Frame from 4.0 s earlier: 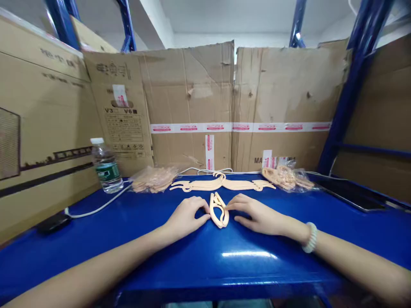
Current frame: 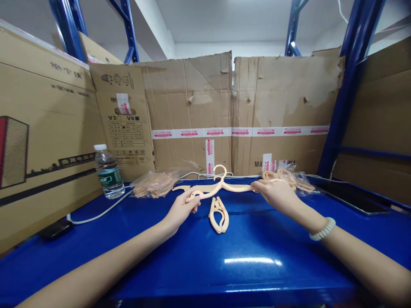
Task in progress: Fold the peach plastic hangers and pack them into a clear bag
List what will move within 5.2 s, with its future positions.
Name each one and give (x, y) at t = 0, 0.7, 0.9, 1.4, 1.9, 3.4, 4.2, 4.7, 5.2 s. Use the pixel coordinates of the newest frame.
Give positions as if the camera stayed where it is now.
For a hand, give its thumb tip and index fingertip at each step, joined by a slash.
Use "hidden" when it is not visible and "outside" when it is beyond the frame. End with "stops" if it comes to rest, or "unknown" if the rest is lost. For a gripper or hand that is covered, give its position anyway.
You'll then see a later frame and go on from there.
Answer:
peach plastic folding hanger: (221, 184) (221, 184) (222, 204) (221, 217) (227, 214) (238, 209) (235, 214) (232, 211) (232, 211)
left hand: (203, 197)/(202, 194) (201, 195)/(201, 188) (204, 197)/(202, 190) (212, 204)/(207, 189) (221, 218)/(221, 206) (215, 219)/(223, 208) (218, 230)/(228, 226) (217, 227)/(225, 223) (205, 207)/(209, 205)
right hand: (259, 188)/(255, 189) (254, 184)/(247, 178) (251, 185)/(245, 181) (232, 217)/(228, 212) (230, 213)/(231, 212) (239, 206)/(234, 189) (242, 236)/(230, 203) (234, 233)/(229, 209) (234, 230)/(228, 210)

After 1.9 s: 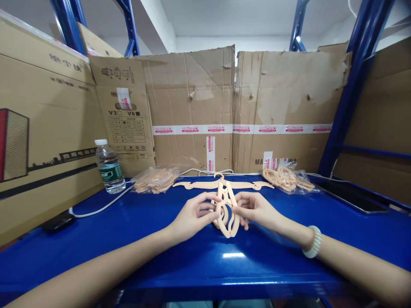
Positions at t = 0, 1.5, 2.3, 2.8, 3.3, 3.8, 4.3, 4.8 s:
peach plastic folding hanger: (227, 210) (237, 206) (234, 210) (232, 207) stops
left hand: (221, 214)/(220, 202) (215, 215)/(223, 204) (218, 225)/(227, 222) (217, 222)/(224, 218) (205, 203)/(209, 201) (192, 209)/(202, 201) stops
right hand: (230, 209)/(231, 208) (239, 202)/(234, 186) (241, 231)/(230, 199) (233, 229)/(228, 206) (234, 226)/(228, 207) (238, 205)/(235, 204) stops

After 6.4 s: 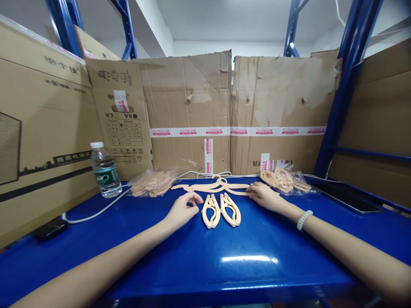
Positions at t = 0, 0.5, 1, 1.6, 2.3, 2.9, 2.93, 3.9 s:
peach plastic folding hanger: (223, 187) (227, 178) (227, 169) (217, 183) (215, 182) (220, 189) (221, 191) (221, 216)
left hand: (194, 210)/(202, 204) (196, 208)/(201, 201) (197, 196)/(191, 190) (204, 199)/(204, 194) (203, 197)/(202, 192) (203, 197)/(201, 189) (204, 198)/(201, 188) (213, 207)/(205, 206)
right hand: (251, 194)/(246, 193) (253, 188)/(253, 188) (255, 182)/(252, 180) (250, 189)/(243, 189) (253, 187)/(243, 187) (251, 183)/(244, 179) (251, 183)/(244, 179) (235, 207)/(237, 203)

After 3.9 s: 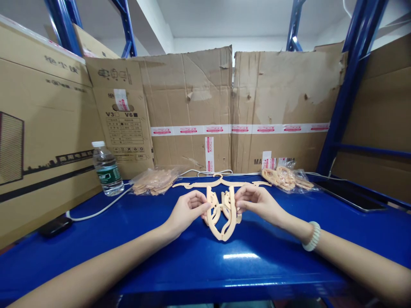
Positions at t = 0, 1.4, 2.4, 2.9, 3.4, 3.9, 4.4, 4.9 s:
peach plastic folding hanger: (211, 210) (211, 210) (211, 210) (211, 210) (211, 210) (208, 208) (204, 207) (201, 207)
peach plastic folding hanger: (231, 208) (231, 208) (231, 208) (231, 208) (231, 208) (226, 207) (221, 205) (220, 205)
peach plastic folding hanger: (222, 215) (225, 207) (226, 209) (231, 206) (251, 205) (244, 206) (238, 204) (237, 204)
left hand: (214, 205)/(206, 205) (216, 213)/(218, 199) (218, 228)/(224, 202) (217, 227)/(223, 193) (220, 238)/(227, 209) (220, 248)/(231, 220) (218, 240)/(226, 220) (217, 236)/(224, 219)
right hand: (236, 205)/(238, 201) (237, 212)/(226, 201) (237, 218)/(225, 203) (240, 206)/(229, 199) (252, 220)/(239, 195) (243, 224)/(234, 194) (237, 219)/(230, 197) (249, 186)/(246, 182)

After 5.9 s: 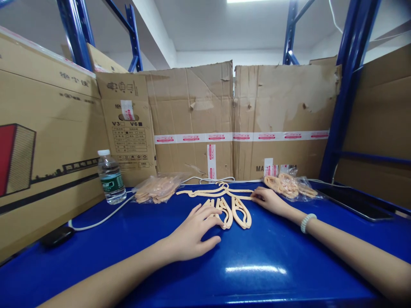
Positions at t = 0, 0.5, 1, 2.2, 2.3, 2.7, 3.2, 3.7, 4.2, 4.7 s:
peach plastic folding hanger: (225, 191) (226, 190) (231, 179) (221, 186) (220, 186) (224, 190) (222, 186) (228, 219) (222, 216) (224, 215)
left hand: (218, 240)/(226, 230) (216, 229)/(223, 222) (201, 204)/(201, 198) (197, 201)/(203, 193) (196, 200)/(201, 193) (194, 199)/(198, 200) (198, 197)/(199, 196) (210, 205)/(206, 198) (212, 205)/(209, 194) (214, 207)/(207, 201)
right hand: (252, 198)/(251, 200) (253, 197)/(253, 198) (258, 191)/(257, 192) (254, 195)/(248, 196) (254, 196)/(246, 195) (263, 193)/(254, 192) (253, 192)/(249, 184) (250, 195)/(248, 185) (238, 217)/(232, 213) (237, 219)/(227, 212)

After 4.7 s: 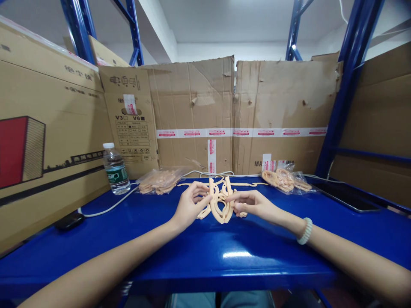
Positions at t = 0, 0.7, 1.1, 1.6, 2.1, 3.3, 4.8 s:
peach plastic folding hanger: (204, 207) (204, 207) (204, 207) (204, 207) (204, 207) (200, 200) (200, 200)
peach plastic folding hanger: (239, 205) (239, 205) (239, 205) (239, 205) (239, 205) (231, 200) (231, 200)
peach plastic folding hanger: (222, 202) (223, 203) (224, 205) (238, 196) (256, 203) (247, 201) (247, 201)
left hand: (213, 196)/(207, 192) (219, 206)/(218, 198) (219, 205)/(217, 198) (215, 205)/(216, 196) (217, 219)/(220, 201) (216, 223)/(220, 204) (201, 205)/(204, 192)
right hand: (234, 207)/(225, 201) (234, 214)/(225, 206) (233, 216)/(225, 207) (242, 197)/(233, 192) (261, 219)/(247, 199) (250, 218)/(240, 196) (250, 190)/(248, 184)

